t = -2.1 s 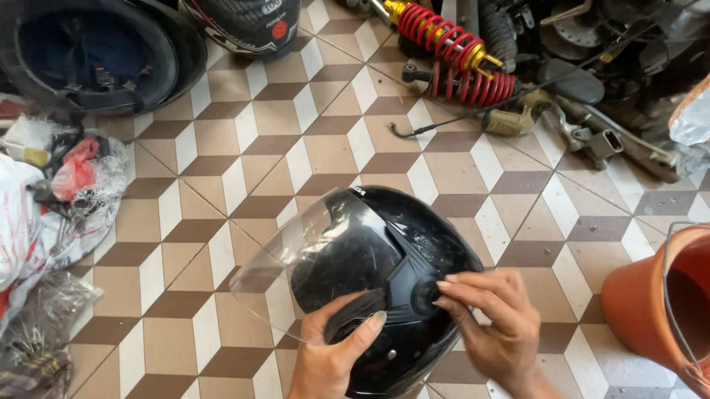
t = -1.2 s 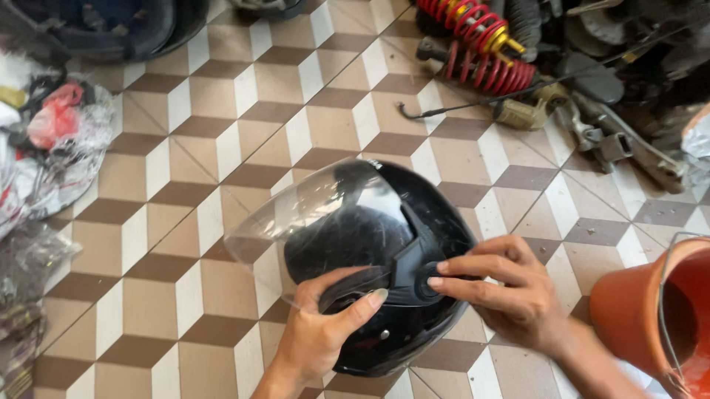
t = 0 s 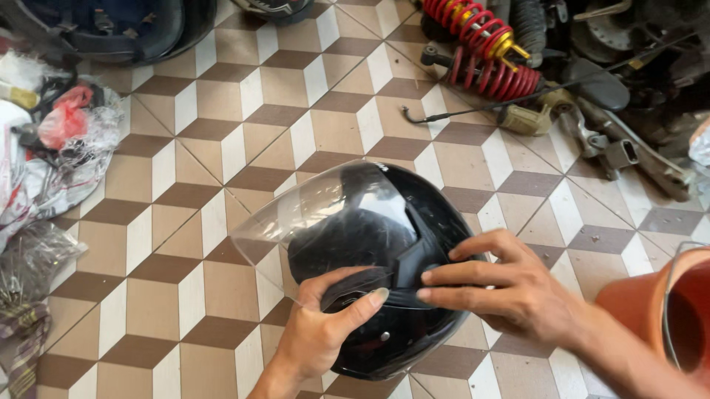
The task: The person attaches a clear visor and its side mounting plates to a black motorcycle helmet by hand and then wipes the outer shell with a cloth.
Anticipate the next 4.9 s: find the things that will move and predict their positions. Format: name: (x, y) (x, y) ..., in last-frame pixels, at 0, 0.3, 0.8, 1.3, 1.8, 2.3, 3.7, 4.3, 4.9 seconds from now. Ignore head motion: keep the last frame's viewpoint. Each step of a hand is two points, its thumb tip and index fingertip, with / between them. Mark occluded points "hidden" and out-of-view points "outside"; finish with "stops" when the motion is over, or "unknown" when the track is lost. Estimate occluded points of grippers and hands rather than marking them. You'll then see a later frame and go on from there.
black Honda helmet with clear visor: (374, 266) (373, 266) (370, 270) (375, 266) (376, 278) (373, 281) (420, 282) (454, 292) (349, 249)
left hand: (376, 300)/(378, 283) (376, 297)/(378, 279) (375, 304)/(378, 287) (373, 307)/(381, 291) (379, 334)/(370, 309) (366, 329)/(360, 305) (407, 369)/(423, 336) (353, 294)/(406, 306) (281, 305)/(317, 266)
right hand: (457, 300)/(430, 292) (447, 284)/(424, 279) (430, 286)/(460, 268) (459, 307)/(428, 297) (438, 300)/(444, 294) (452, 328)/(427, 320) (475, 251)/(477, 191) (558, 261)/(524, 205) (477, 221)/(445, 216)

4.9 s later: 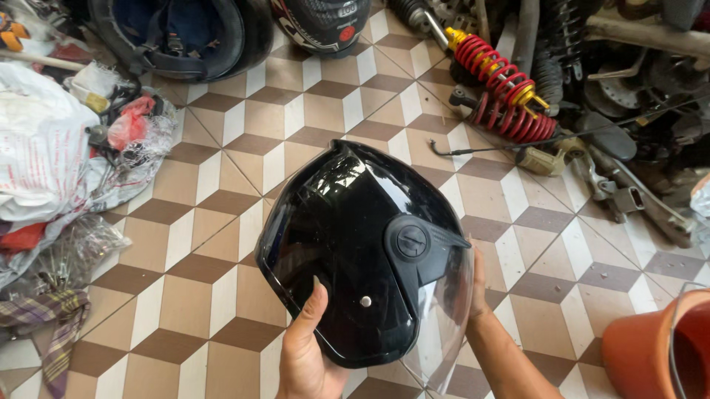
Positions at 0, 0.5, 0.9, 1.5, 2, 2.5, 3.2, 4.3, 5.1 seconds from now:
black Honda helmet with clear visor: (364, 255) (345, 265) (323, 262) (349, 262) (317, 273) (291, 264) (334, 268) (321, 268) (295, 260)
left hand: (313, 288)/(340, 263) (328, 311)/(327, 280) (347, 317)/(319, 300) (338, 311)/(335, 278) (326, 331)/(302, 303) (349, 335)/(305, 300) (306, 327)/(322, 282) (326, 339)/(332, 301) (315, 334)/(297, 291)
right hand: (476, 242)/(448, 237) (428, 277)/(410, 266) (406, 269)/(415, 243) (445, 277)/(431, 272) (407, 290)/(401, 277) (407, 278)/(423, 274) (432, 315)/(401, 314) (410, 284)/(412, 264) (395, 257)/(399, 236)

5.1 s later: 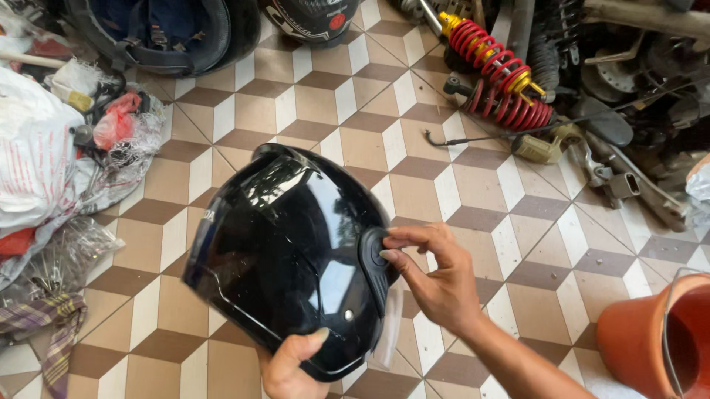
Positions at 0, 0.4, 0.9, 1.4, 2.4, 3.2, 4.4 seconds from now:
black Honda helmet with clear visor: (292, 260) (317, 262) (312, 274) (307, 252) (353, 218) (329, 272) (317, 256)
left hand: (312, 335)/(296, 291) (274, 329)/(280, 272) (248, 355)/(264, 286) (297, 364)/(296, 281) (330, 269)/(339, 223) (294, 307)/(308, 261) (286, 332)/(299, 267)
right hand: (391, 256)/(395, 234) (404, 362)/(479, 305) (473, 295)/(461, 265) (462, 288)/(514, 260) (478, 219)/(471, 194) (367, 306)/(357, 236) (378, 337)/(408, 291)

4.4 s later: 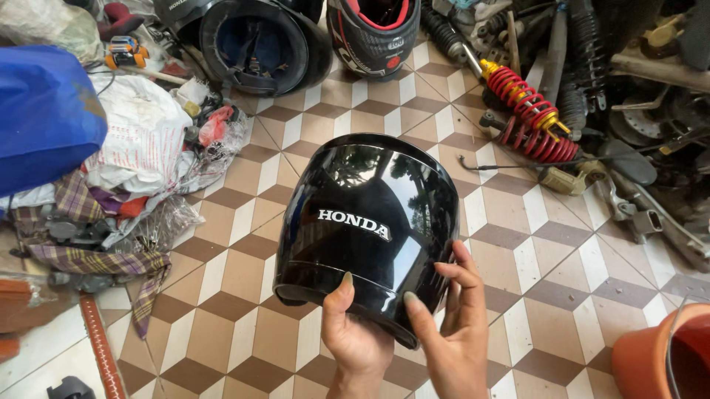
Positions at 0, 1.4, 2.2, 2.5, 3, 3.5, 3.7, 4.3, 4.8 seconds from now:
black Honda helmet with clear visor: (368, 233) (350, 225) (356, 231) (357, 229) (361, 233) (355, 241) (358, 239) (343, 230) (352, 247)
beige wiping cloth: hidden hidden hidden hidden hidden hidden hidden (365, 291) (389, 286)
left hand: (342, 283)/(352, 243) (333, 288)/(338, 246) (308, 285)/(319, 242) (311, 283)/(319, 239) (310, 284)/(322, 242) (315, 278)/(318, 240) (314, 275)/(324, 241) (308, 282)/(329, 253) (316, 294)/(317, 261)
right hand: (410, 304)/(438, 269) (378, 298)/(424, 251) (404, 307)/(452, 263) (395, 303)/(447, 254) (395, 286)/(448, 238) (607, 382)/(621, 384) (614, 380)/(623, 380) (366, 315)/(368, 276) (399, 305)/(398, 279)

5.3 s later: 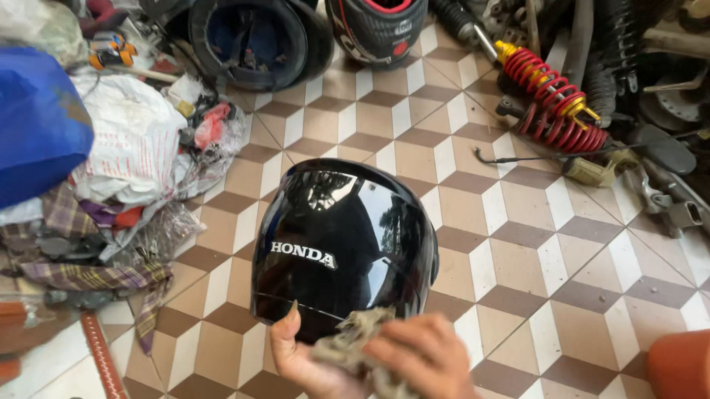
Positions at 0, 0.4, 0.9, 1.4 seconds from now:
black Honda helmet with clear visor: (344, 249) (346, 271) (343, 269) (331, 262)
beige wiping cloth: (361, 349) (428, 315) (401, 348) (392, 352)
left hand: (287, 314)/(302, 278) (282, 316)/(293, 269) (278, 328)/(296, 280) (330, 331)/(339, 293)
right hand: (395, 363)/(383, 342) (415, 323)/(428, 294) (399, 354)/(404, 324) (379, 369)/(370, 341)

